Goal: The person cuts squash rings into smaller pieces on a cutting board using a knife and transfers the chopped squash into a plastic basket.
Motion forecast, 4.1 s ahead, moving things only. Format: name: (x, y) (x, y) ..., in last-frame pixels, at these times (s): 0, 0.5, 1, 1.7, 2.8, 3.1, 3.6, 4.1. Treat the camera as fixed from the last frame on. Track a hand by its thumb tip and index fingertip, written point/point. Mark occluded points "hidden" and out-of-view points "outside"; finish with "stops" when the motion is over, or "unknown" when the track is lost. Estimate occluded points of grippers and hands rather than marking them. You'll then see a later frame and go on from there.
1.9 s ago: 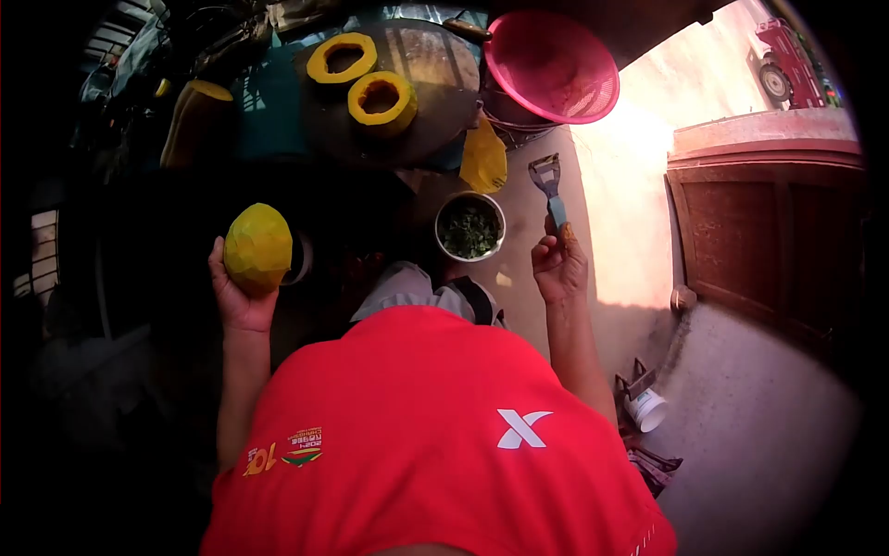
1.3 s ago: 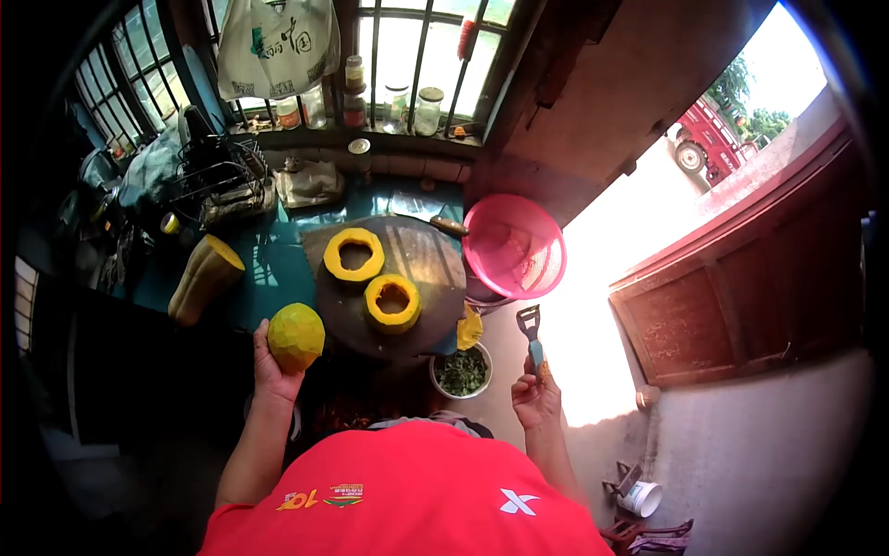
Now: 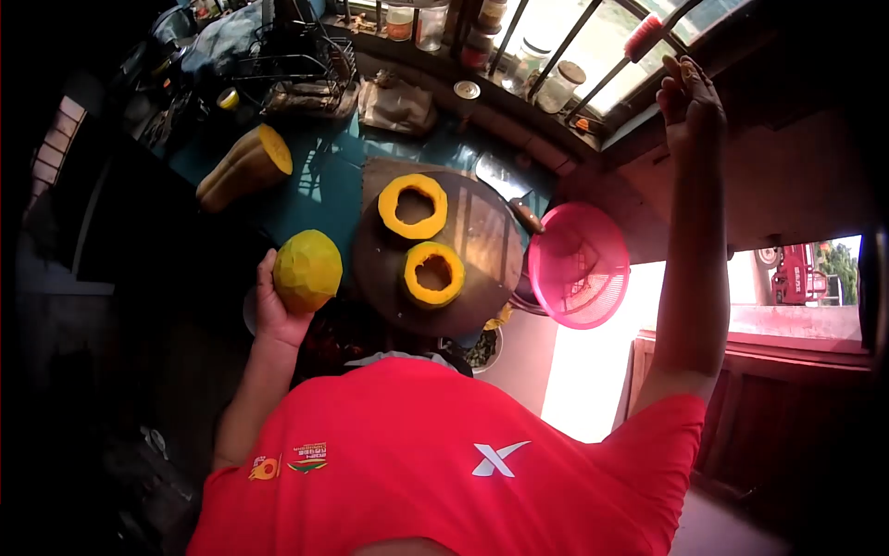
peeled round squash end: (307, 270) (349, 262) (379, 264) (368, 254) stops
cleaver knife: (508, 189) (508, 189) (504, 186) (508, 189) (478, 295) (517, 288) (485, 284) (479, 287)
thick squash ring: (433, 274) (433, 274) (433, 274) (433, 274) (450, 264) (451, 265) (404, 230) (393, 229)
left hand: (266, 252)/(293, 247) (315, 235)/(331, 235) (368, 234)/(372, 241) (410, 264)/(409, 241) (430, 290)/(436, 280) (437, 293)/(451, 280) (385, 207)/(400, 206) (374, 212)/(385, 207)
right hand: (688, 66)/(679, 60) (507, 229)/(518, 216) (512, 219)/(515, 206) (524, 210)/(535, 202) (486, 329)/(494, 331) (511, 326)/(511, 330) (499, 319)/(511, 304) (490, 320)/(503, 301)

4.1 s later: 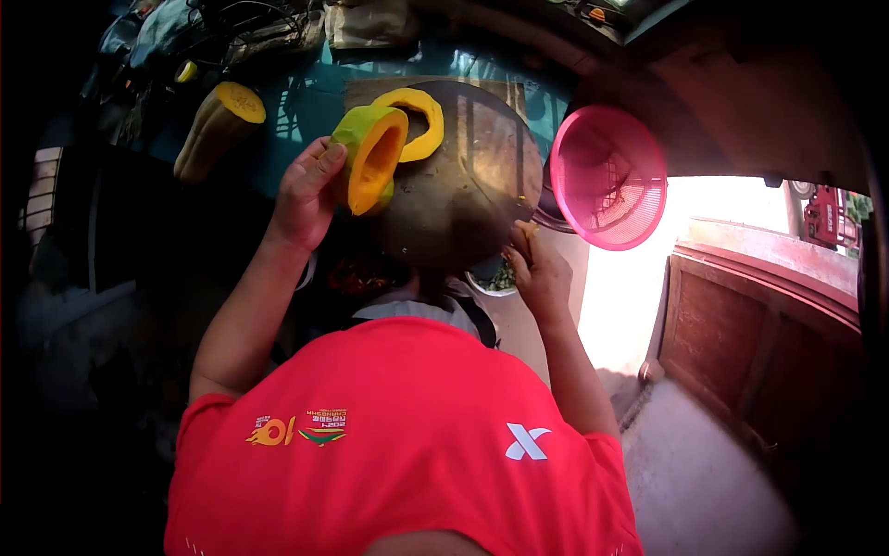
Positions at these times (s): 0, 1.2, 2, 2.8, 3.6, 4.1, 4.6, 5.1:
cleaver knife: (493, 208) (498, 226) (493, 201) (460, 188) (478, 199) (480, 196) (467, 184) (489, 143)
wide squash ring: (413, 122) (413, 122) (413, 122) (413, 122) (413, 122) (394, 111) stops
thick squash ring: (371, 158) (459, 192) (458, 190) (466, 190) (473, 197) (471, 195) (469, 189) (480, 160)
left hand: (334, 146)/(352, 135) (443, 227)/(452, 212) (452, 224)/(452, 216) (453, 227)/(461, 214) (451, 235)/(461, 217) (403, 148)/(405, 128) (459, 200)/(430, 182) (452, 233)/(462, 219)
right hand: (507, 249)/(521, 226) (511, 277)/(526, 272) (518, 249)/(528, 240) (488, 223)/(507, 216) (501, 240)/(520, 234) (500, 241)/(518, 236) (491, 224)/(510, 219) (514, 195)/(520, 177)

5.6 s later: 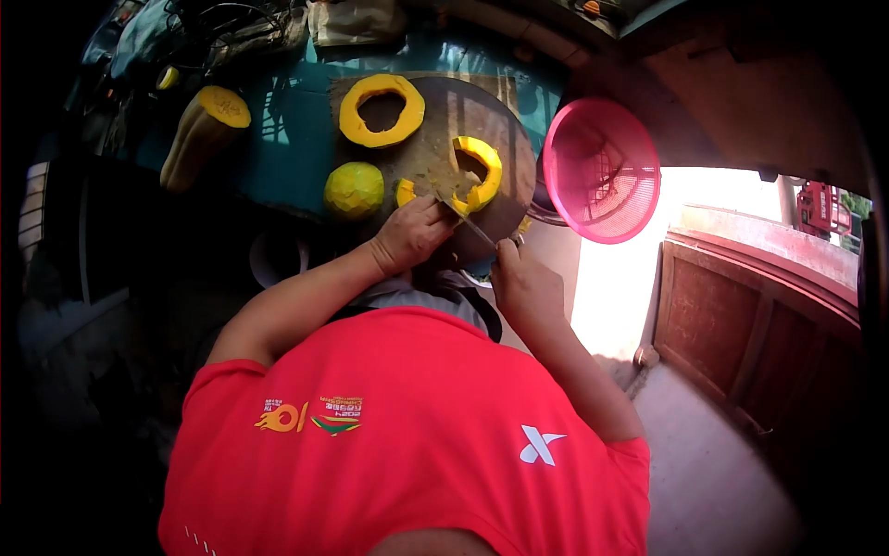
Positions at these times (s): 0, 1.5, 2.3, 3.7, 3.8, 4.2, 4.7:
cleaver knife: (468, 222) (449, 184) (443, 192) (438, 188) (437, 186) (519, 168) (485, 179)
curved squash segment: (408, 193) (407, 179) (396, 192) (395, 193) (394, 192) (424, 215) (424, 215)
small squash slice: hidden hidden hidden (453, 191) (453, 191) (456, 179) (424, 163)
left hand: (453, 229)/(465, 217) (445, 215)/(451, 205) (438, 219)/(449, 205) (438, 218)/(441, 209) (437, 217)/(440, 207) (443, 186)/(452, 175) (426, 175)/(416, 160)
right hand: (497, 264)/(504, 254) (468, 225)/(480, 220) (468, 238)/(477, 232) (457, 230)/(468, 225) (455, 227)/(468, 221) (507, 209)/(520, 208) (488, 223)/(501, 221)

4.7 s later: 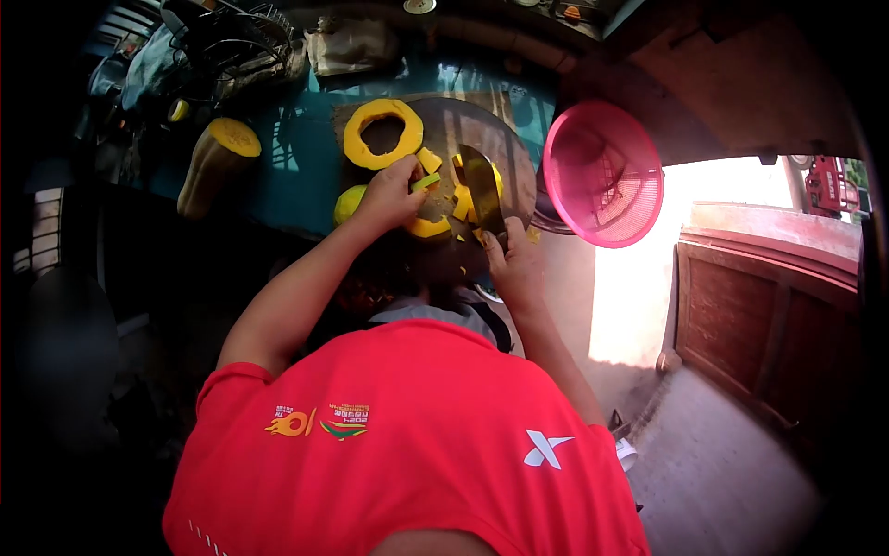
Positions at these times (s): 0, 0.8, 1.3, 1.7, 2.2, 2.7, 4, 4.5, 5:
cleaver knife: (483, 192) (465, 187) (458, 181) (449, 189) (442, 187) (436, 184) (448, 193) (446, 193) (459, 181)
left hand: (428, 193)/(417, 179) (415, 205)/(408, 193) (433, 184)/(435, 168) (431, 182)/(427, 176) (433, 185)/(424, 181) (429, 173)/(423, 177) (427, 183)/(422, 183) stops
right hand: (489, 234)/(503, 232) (471, 229)/(489, 230) (466, 223)/(481, 217) (460, 228)/(477, 223) (462, 227)/(478, 223) (459, 223)/(474, 214) (466, 228)/(483, 221) (466, 228)/(481, 218) (468, 220)/(486, 213)

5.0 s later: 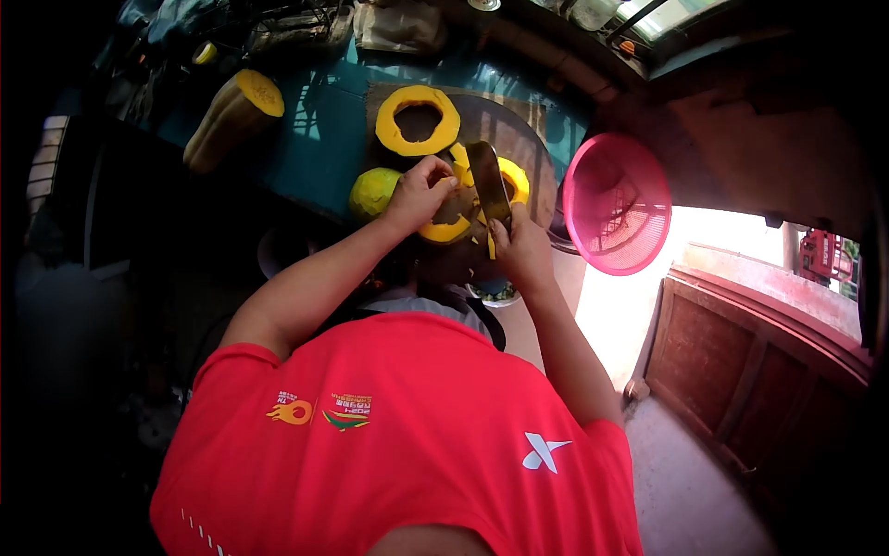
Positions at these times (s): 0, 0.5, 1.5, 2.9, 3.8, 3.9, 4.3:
cleaver knife: (489, 185) (474, 221) (465, 203) (489, 185) (565, 200) (568, 202) (572, 216)
thick squash ring: (517, 179) (517, 179) (517, 179) (517, 179) (516, 182) (516, 179) (521, 127)
curved squash segment: (444, 231) (453, 226) (457, 215) (455, 207) (427, 202) stops
left hand: (452, 182)/(448, 179) (453, 244)/(464, 227) (452, 233)/(457, 222) (454, 232)/(455, 221) (499, 220)/(515, 197) (508, 227)/(529, 202) (520, 164)/(531, 137)
right hand: (490, 225)/(508, 221) (495, 263)/(510, 256) (490, 247)/(499, 242) (499, 226)/(516, 223) (549, 239)/(556, 246) (553, 241)/(559, 248) (558, 251)/(565, 252)

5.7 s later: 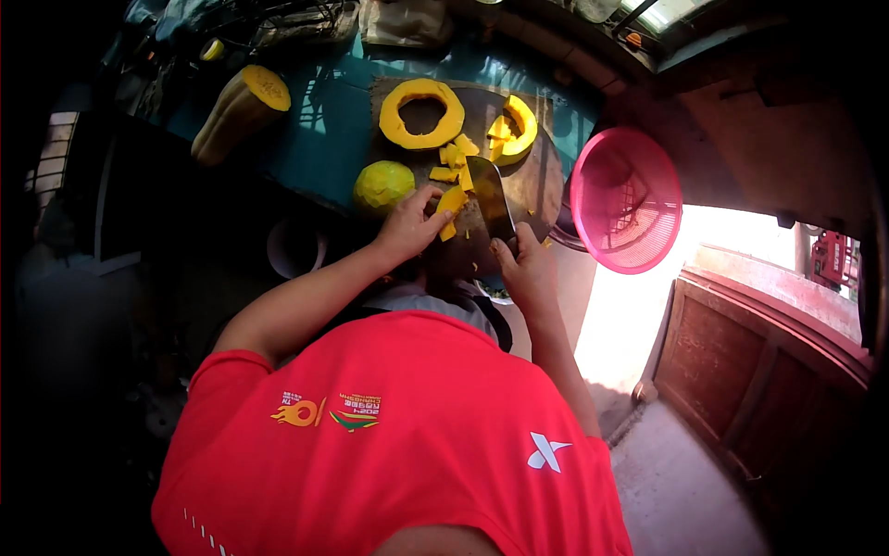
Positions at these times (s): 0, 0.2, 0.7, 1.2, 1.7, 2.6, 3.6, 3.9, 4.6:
cleaver knife: (492, 199) (478, 200) (463, 200) (467, 206) (474, 214) (468, 207) (464, 210) (453, 206) (467, 210)
curved squash segment: (450, 208) (454, 202) (447, 218) (450, 224) (453, 230) (460, 226) (462, 228) (457, 227) (446, 223)
left hand: (452, 215)/(442, 199) (449, 211)/(451, 193) (448, 217)/(457, 204) (454, 228)/(461, 212) (457, 223)/(464, 209) (454, 227)/(458, 205) (455, 225)/(451, 207) (451, 228)/(446, 212) (445, 223)/(433, 217)
right hand: (496, 243)/(512, 243) (491, 242)/(507, 242) (492, 244)/(497, 237) (489, 247)/(500, 242) (494, 250)/(506, 245) (487, 251)/(498, 247) (490, 247)/(502, 237) (477, 241)/(484, 238) (485, 249)/(499, 243)

